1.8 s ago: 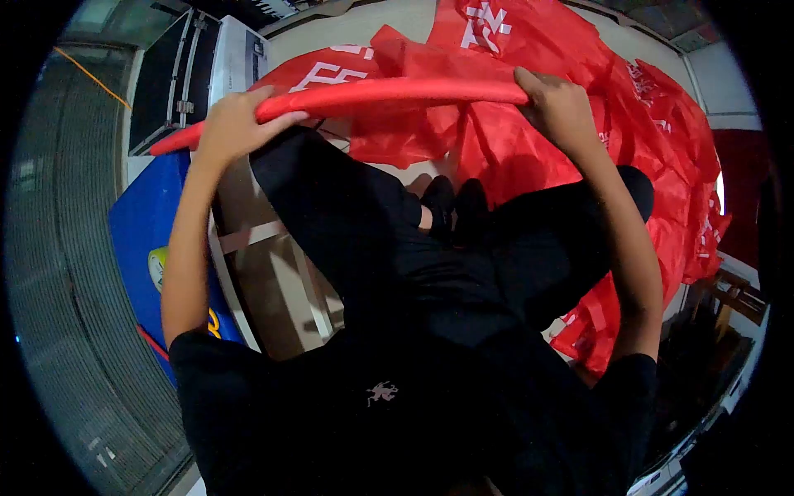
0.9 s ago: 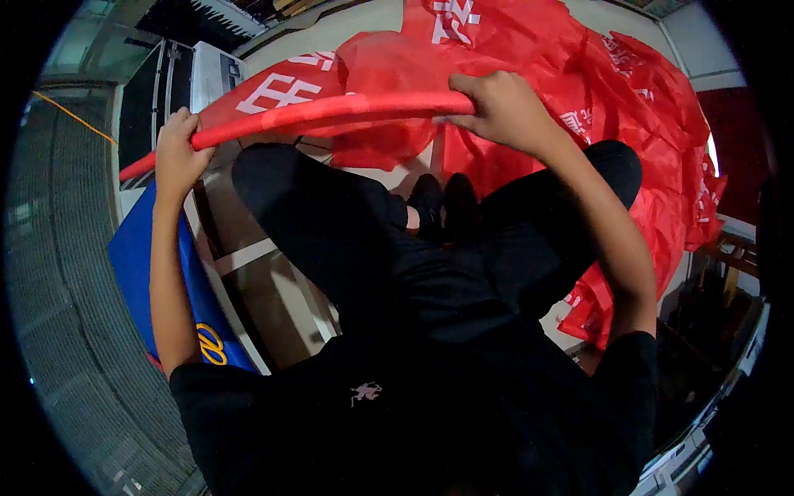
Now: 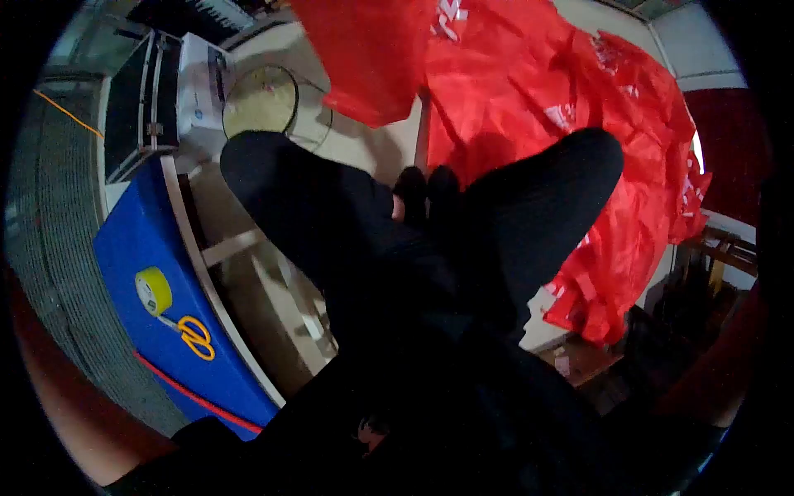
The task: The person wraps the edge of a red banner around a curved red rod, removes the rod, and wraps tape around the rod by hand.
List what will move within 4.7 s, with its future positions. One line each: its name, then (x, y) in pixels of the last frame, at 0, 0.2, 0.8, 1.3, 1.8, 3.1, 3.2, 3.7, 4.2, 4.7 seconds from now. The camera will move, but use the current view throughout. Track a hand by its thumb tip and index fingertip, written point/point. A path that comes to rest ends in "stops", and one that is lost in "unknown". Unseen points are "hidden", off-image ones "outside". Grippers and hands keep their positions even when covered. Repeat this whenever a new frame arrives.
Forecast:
red banner with white lettering: (405, 21) (429, 5) (418, 104) (397, 102) (374, 113) outside outside outside outside outside

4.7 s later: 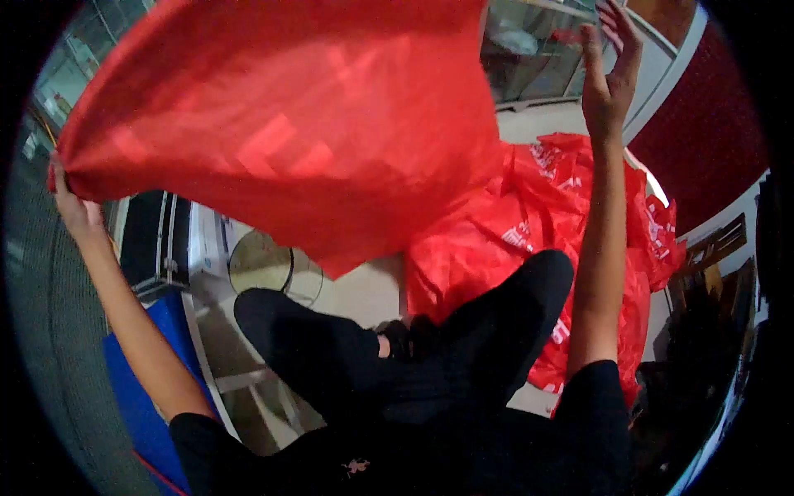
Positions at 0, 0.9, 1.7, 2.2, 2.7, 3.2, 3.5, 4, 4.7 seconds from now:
red banner with white lettering: (298, 118) (359, 178) (378, 273) (376, 281) (374, 277) (373, 273) (373, 274) (371, 269) (356, 256)
left hand: (55, 160)/(60, 148) (150, 92)/(144, 70) (298, 288)/(291, 280) (306, 296)/(303, 289) (316, 291)/(316, 280) (329, 281)/(322, 270) (326, 283)/(322, 269) (334, 277)/(324, 270) (322, 279)/(311, 274)
right hand: (577, 33)/(602, 8) (560, 37)/(565, 27) (468, 281)/(461, 266) (453, 280)/(448, 269) (445, 274)/(442, 264) (436, 276)/(436, 265) (430, 285)/(425, 267) (429, 271)/(430, 261) (408, 247)/(409, 235)

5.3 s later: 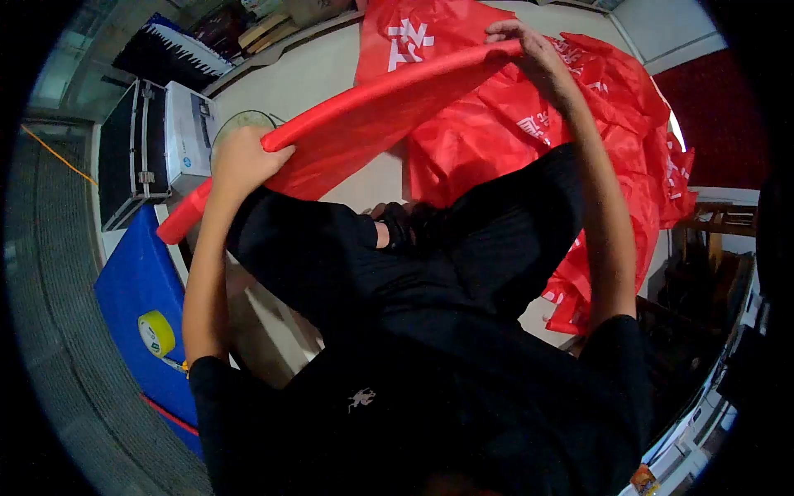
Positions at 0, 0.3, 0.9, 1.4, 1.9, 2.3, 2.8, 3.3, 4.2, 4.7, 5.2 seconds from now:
red banner with white lettering: (354, 109) (350, 111) (339, 102) (336, 102) (327, 102) (325, 106) (322, 119) (326, 120) (323, 120) (327, 125) (336, 109)
left hand: (295, 147)/(279, 147) (307, 145)/(275, 147) (286, 131)/(265, 133) (285, 132)/(271, 128) (281, 131)/(260, 133) (278, 137)/(256, 137) (274, 143)/(263, 133) (282, 150)/(260, 147) (286, 151)/(259, 148) (287, 145)/(269, 137) (305, 135)/(287, 125)
right hand: (503, 42)/(485, 36) (481, 42)/(464, 47) (458, 42)/(457, 39) (458, 53)/(454, 49) (442, 67)/(442, 54) (441, 52)/(440, 49) (425, 106)/(431, 73) (408, 103)/(418, 83) (410, 122)/(408, 99) (409, 133)/(399, 102) (430, 88)/(421, 67)

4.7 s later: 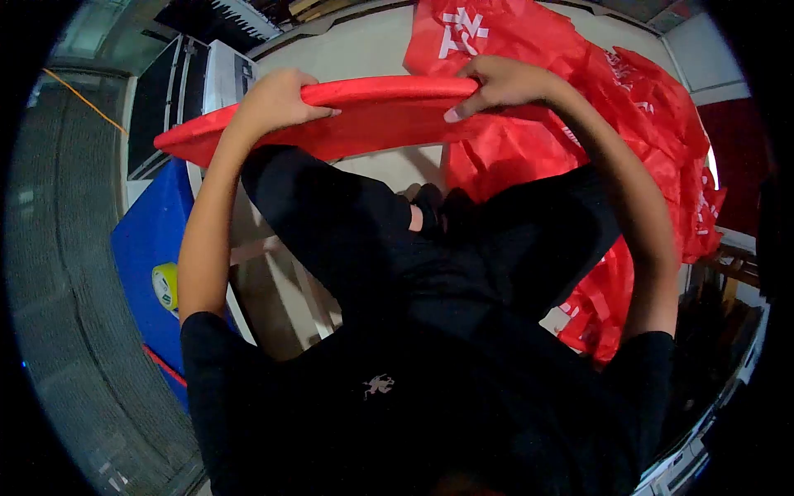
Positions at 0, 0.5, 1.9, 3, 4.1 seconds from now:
red banner with white lettering: (378, 97) (390, 82) (393, 84) (396, 83) (401, 88)
left hand: (335, 111)/(315, 101) (355, 103)/(337, 91) (348, 98)/(327, 91) (352, 102)/(333, 91) (354, 104)/(340, 92)
right hand: (461, 117)/(453, 85) (486, 77)/(480, 54) (491, 74)/(496, 60) (489, 109)/(490, 86) (478, 116)/(478, 92)

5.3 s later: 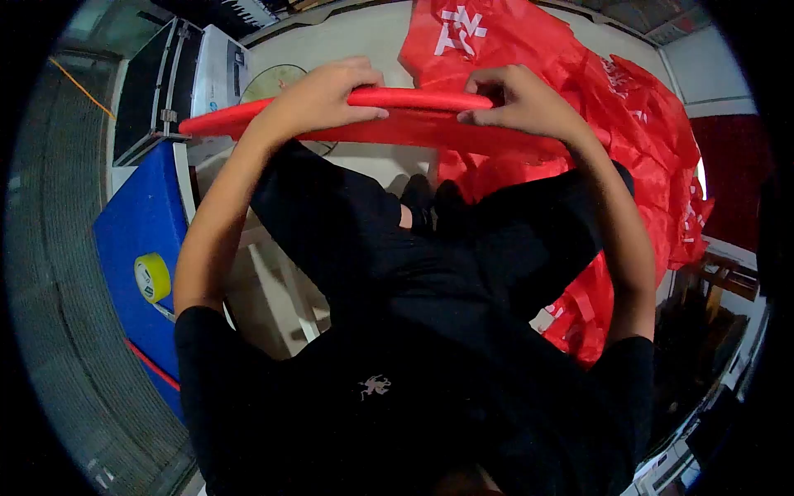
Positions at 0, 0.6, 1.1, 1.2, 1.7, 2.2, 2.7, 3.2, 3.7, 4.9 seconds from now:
red banner with white lettering: (403, 104) (410, 107) (406, 93) (407, 94) (425, 106) (417, 104) (416, 100) (413, 103) (415, 102) (424, 104)
left hand: (379, 113)/(375, 89) (385, 116)/(386, 95) (392, 99)/(399, 77) (393, 101)/(400, 77) (412, 112)/(415, 92) (408, 109)/(411, 93) (409, 108)/(411, 90) (409, 112)/(415, 92) (407, 110)/(413, 91) (409, 113)/(405, 102)
right hand: (468, 118)/(474, 95) (461, 135)/(474, 111) (469, 130)/(484, 108) (473, 127)/(486, 104) (471, 133)/(483, 118) (459, 130)/(472, 121) (461, 128)/(469, 111) (459, 130)/(468, 111) (457, 130)/(467, 113) (490, 119)/(487, 104)

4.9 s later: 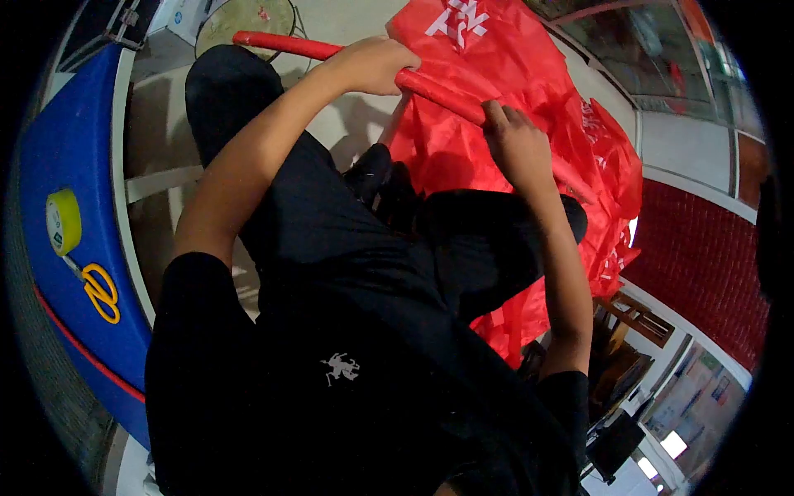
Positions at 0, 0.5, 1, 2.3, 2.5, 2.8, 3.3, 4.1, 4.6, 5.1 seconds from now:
red banner with white lettering: (424, 86) (441, 80) (482, 80) (406, 94) (401, 89) (386, 68) (377, 49) (387, 69) (404, 81) (404, 85)
left hand: (401, 87)/(401, 75) (413, 83)/(415, 67) (458, 82)/(482, 49) outside outside outside outside outside outside outside
right hand: (488, 128)/(491, 112) (517, 117)/(519, 90) (549, 135)/(561, 118) (426, 177)/(427, 162) (414, 189)/(425, 176) (412, 195)/(419, 188) (433, 207)/(418, 213) (413, 204)/(416, 184) (417, 210)/(415, 203) (423, 221)/(416, 215)

